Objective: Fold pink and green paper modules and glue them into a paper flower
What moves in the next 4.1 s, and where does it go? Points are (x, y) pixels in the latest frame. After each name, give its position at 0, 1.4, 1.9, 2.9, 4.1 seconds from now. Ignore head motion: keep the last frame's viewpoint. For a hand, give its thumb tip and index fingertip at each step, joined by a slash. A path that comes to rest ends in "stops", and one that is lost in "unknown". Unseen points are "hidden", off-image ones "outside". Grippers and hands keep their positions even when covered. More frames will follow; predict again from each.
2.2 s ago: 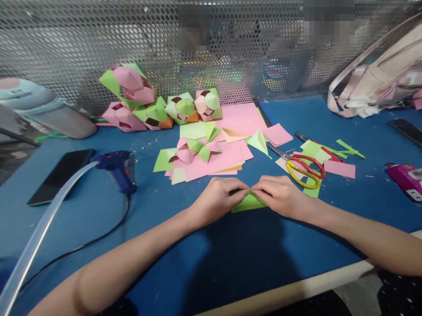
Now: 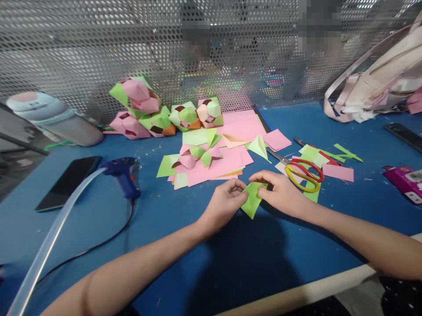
bright green folded paper: (252, 199) (252, 204) (251, 203) (249, 208) (249, 211)
left hand: (251, 193)/(248, 192) (252, 193)/(254, 195) (251, 193)/(253, 196) (247, 199)/(250, 204) (244, 201)/(246, 203)
right hand: (261, 189)/(249, 182) (257, 189)/(253, 194) (257, 190)/(252, 196) (252, 195)/(251, 197) (253, 197)/(249, 202)

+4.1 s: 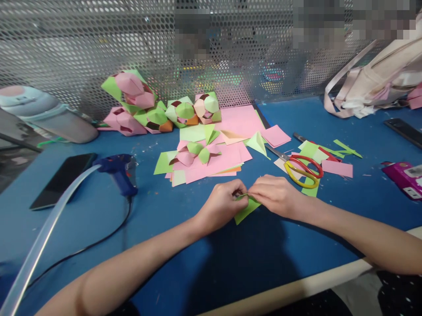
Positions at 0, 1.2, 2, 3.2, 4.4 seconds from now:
bright green folded paper: (247, 207) (248, 193) (248, 194) (249, 195) (252, 198)
left hand: (243, 198)/(245, 200) (245, 191)/(243, 186) (245, 188)/(243, 186) (244, 184)/(245, 186) (246, 185)/(247, 190)
right hand: (252, 194)/(248, 198) (253, 184)/(254, 186) (257, 189)/(244, 187) (250, 189)/(249, 185) (253, 187)/(250, 191)

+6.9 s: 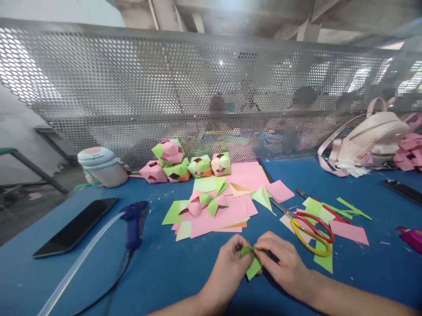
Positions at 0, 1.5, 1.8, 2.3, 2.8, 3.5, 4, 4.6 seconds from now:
bright green folded paper: (251, 262) (253, 260) (254, 258) (254, 257) (255, 255) stops
left hand: (258, 251)/(249, 252) (256, 250)/(256, 253) (255, 249)/(259, 252) (251, 245)/(260, 244) (251, 242)/(258, 248) (254, 244)/(261, 247) (253, 247)/(258, 244) (256, 248)/(260, 246)
right hand: (261, 253)/(256, 256) (262, 251)/(255, 252) (266, 248)/(257, 258) (259, 249)/(256, 247) (263, 252)/(261, 249) stops

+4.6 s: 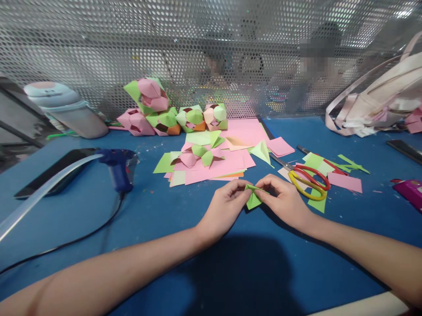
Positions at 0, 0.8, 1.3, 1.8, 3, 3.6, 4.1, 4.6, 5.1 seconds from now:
left hand: (253, 190)/(257, 190) (252, 190)/(255, 188) (253, 191)/(257, 193) (251, 191)/(250, 195) (251, 186)/(261, 192) (254, 188)/(262, 195) (253, 188)/(256, 197) (252, 189)/(253, 197) (253, 192)/(253, 201)

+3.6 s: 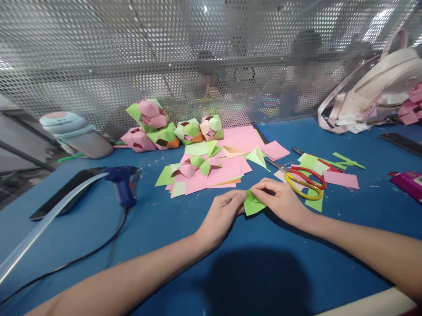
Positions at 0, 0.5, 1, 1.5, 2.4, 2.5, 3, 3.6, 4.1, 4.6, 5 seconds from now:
bright green folded paper: (253, 204) (253, 203) (251, 204) (251, 206) (252, 210) (252, 211) (251, 215) (247, 206) (246, 204) (246, 209) (246, 205)
left hand: (248, 192)/(257, 199) (247, 192)/(252, 201) (247, 193)/(249, 201) (248, 196)/(249, 205) (252, 201)/(249, 208) (253, 204)/(249, 207) (252, 207)/(246, 210) (246, 202)/(246, 202) (247, 200)/(248, 198) (248, 197)/(252, 195) (245, 194)/(250, 194)
right hand: (255, 191)/(249, 195) (254, 190)/(249, 195) (253, 191)/(248, 196) (252, 194)/(248, 199) (253, 196)/(252, 203) (253, 197)/(252, 204) (253, 200)/(251, 206) (251, 203)/(248, 201) (252, 200)/(255, 206) stops

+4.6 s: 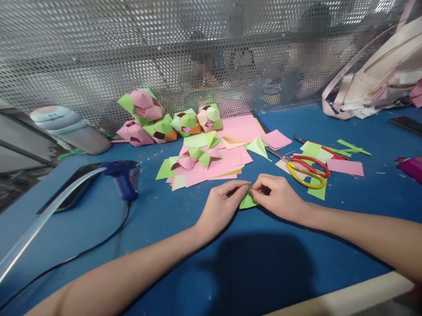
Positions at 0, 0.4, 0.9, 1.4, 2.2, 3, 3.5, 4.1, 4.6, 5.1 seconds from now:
bright green folded paper: (248, 200) (248, 196) (249, 188) (249, 193) (249, 196) (249, 195) (247, 197) (245, 200) (242, 191) (241, 183)
red and yellow scissors: (303, 168) (303, 168) (303, 168) (303, 168) (303, 168) (303, 168) (303, 168) (303, 168) (303, 168) (290, 166)
left hand: (249, 188)/(254, 185) (246, 185)/(251, 185) (250, 187)/(252, 190) (251, 188)/(253, 194) (248, 188)/(254, 185) (246, 192)/(250, 189) (247, 191)/(250, 192) (245, 193)/(249, 194) (248, 190)/(250, 183) (240, 183)/(246, 176)
right hand: (253, 191)/(257, 197) (253, 189)/(257, 194) (256, 184)/(262, 190) (256, 188)/(262, 194) (253, 190)/(260, 197) (253, 189)/(259, 196) (252, 191)/(256, 196) (253, 191)/(259, 200) (251, 186)/(250, 192) (286, 170)/(281, 166)

